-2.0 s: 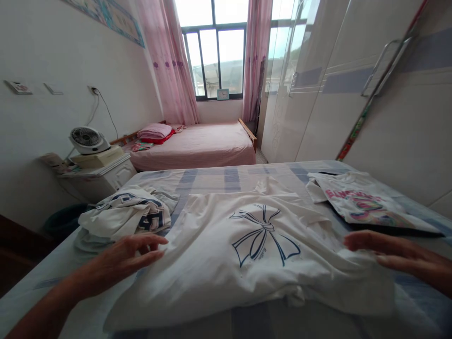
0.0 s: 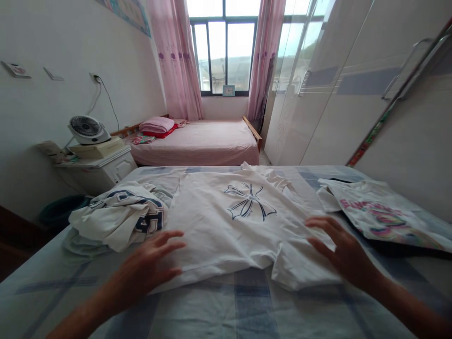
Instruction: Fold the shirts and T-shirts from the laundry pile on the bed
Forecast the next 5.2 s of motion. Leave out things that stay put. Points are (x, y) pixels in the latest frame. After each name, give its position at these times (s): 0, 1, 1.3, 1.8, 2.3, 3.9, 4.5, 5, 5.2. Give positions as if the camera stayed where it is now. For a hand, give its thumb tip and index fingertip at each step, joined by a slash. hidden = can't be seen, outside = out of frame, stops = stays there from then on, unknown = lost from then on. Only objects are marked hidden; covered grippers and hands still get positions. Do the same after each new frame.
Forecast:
white T-shirt with blue bow print: (239, 221) (239, 231) (239, 232) (237, 232) (239, 233) (242, 231) (249, 210) (258, 131) (248, 195)
left hand: (178, 261)/(187, 242) (161, 262)/(165, 257) (175, 205)/(176, 208) (183, 207)/(178, 211) unknown
right hand: (308, 237)/(303, 225) (350, 261)/(337, 259) (314, 207)/(311, 206) (302, 205)/(306, 206) (301, 203)/(304, 206) (289, 187)/(287, 187) (352, 145)/(357, 138) (375, 118)/(384, 110) (350, 186)/(346, 183)

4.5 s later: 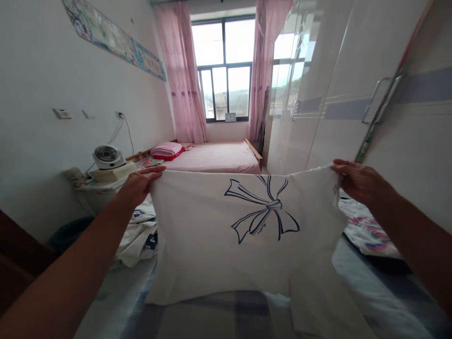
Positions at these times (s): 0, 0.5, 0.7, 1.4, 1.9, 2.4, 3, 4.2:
white T-shirt with blue bow print: (246, 226) (249, 158) (245, 213) (244, 232) (245, 233) (245, 232) (249, 233) (247, 226)
left hand: (164, 173)/(164, 166) (160, 153)/(162, 145) (169, 223)/(173, 216) (175, 251)/(176, 246) (175, 251)/(177, 246) (175, 250)/(178, 244) (169, 242)/(173, 229) (161, 238)/(165, 229)
right hand: (330, 167)/(333, 161) (345, 145)/(349, 139) (338, 202)/(335, 200) (324, 242)/(326, 245) (324, 240)/(328, 237) (334, 241)/(338, 230) (344, 232)/(343, 228) unknown

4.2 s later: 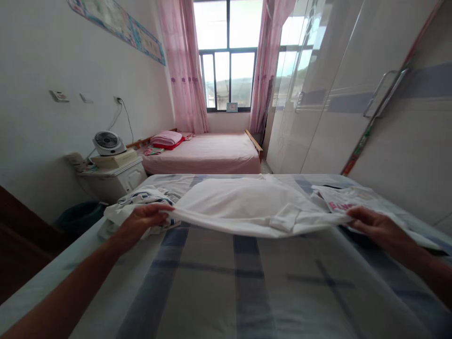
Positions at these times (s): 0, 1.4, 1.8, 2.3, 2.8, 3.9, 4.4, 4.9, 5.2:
white T-shirt with blue bow print: (247, 207) (248, 234) (253, 234) (256, 233) (253, 233) (248, 236) (244, 215) (245, 210) (246, 210)
left hand: (170, 214)/(173, 207) (176, 266)/(171, 267) (182, 236)/(179, 235) (186, 237)/(185, 223) (196, 244)/(201, 238) (202, 192)/(203, 192) (194, 174)/(193, 173) (191, 237)/(202, 225) (181, 226)/(193, 224)

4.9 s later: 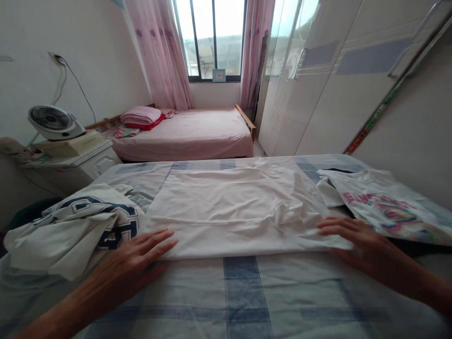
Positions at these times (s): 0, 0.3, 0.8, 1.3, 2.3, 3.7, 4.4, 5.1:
white T-shirt with blue bow print: (239, 212) (240, 210) (247, 231) (245, 238) (245, 238) (236, 232) stops
left hand: (162, 260)/(178, 240) (148, 242)/(167, 234) (113, 287)/(146, 264) (262, 279)/(266, 245) (185, 197)/(185, 187) (287, 229)/(291, 230) (296, 227)/(293, 220) (306, 210)/(305, 218)
right hand: (330, 244)/(318, 231) (346, 245)/(327, 238) (392, 274)/(371, 263) (290, 250)/(272, 226) (300, 195)/(293, 187) (326, 227)/(328, 232) (319, 228)/(322, 230) (327, 229)/(322, 220)

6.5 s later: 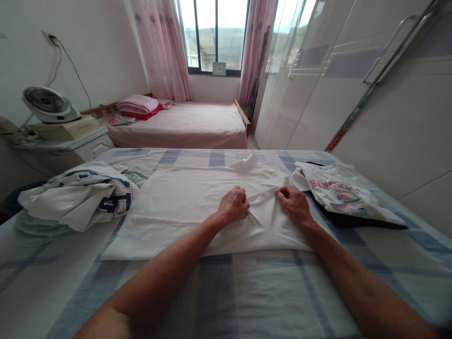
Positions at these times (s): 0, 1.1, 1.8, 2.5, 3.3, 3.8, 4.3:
white T-shirt with blue bow print: (215, 207) (219, 208) (213, 206) (217, 208) (214, 208) (216, 217) (219, 218)
left hand: (244, 201)/(246, 203) (182, 223)/(178, 222) (136, 223)/(136, 224) (160, 180)/(168, 174) (160, 166)/(163, 165) (130, 210)/(139, 211) (140, 195)/(154, 192)
right hand: (279, 192)/(278, 195) (270, 213)/(265, 200) (258, 217)/(252, 205) (266, 172)/(263, 163) (260, 156)/(258, 155) (287, 214)/(283, 212) (283, 199)/(276, 195)

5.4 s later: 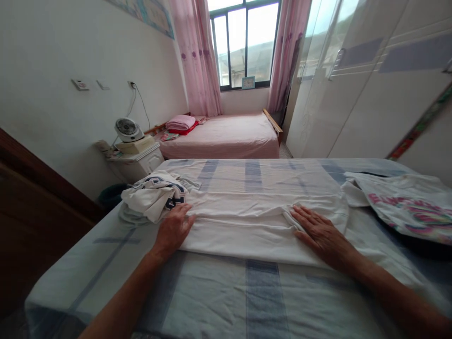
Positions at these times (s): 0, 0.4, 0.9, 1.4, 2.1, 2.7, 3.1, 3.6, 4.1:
white T-shirt with blue bow print: (260, 226) (262, 224) (265, 226) (260, 226) (303, 229) (322, 236) (322, 235) (325, 232) (318, 232)
left hand: (196, 215)/(196, 208) (188, 212)/(185, 221) (196, 211)/(193, 213) (193, 208)/(191, 207) (279, 179)/(277, 172) (307, 232)/(317, 227) (271, 228)/(272, 218) (312, 296)/(309, 250) (273, 231)/(268, 214)
right hand: (296, 232)/(289, 212) (296, 232)/(290, 212) (297, 229)/(290, 211) (272, 229)/(270, 221) (386, 197)/(365, 195) (385, 204)/(365, 202) (331, 203)/(323, 199) (333, 194)/(325, 194) (274, 195)/(268, 190)

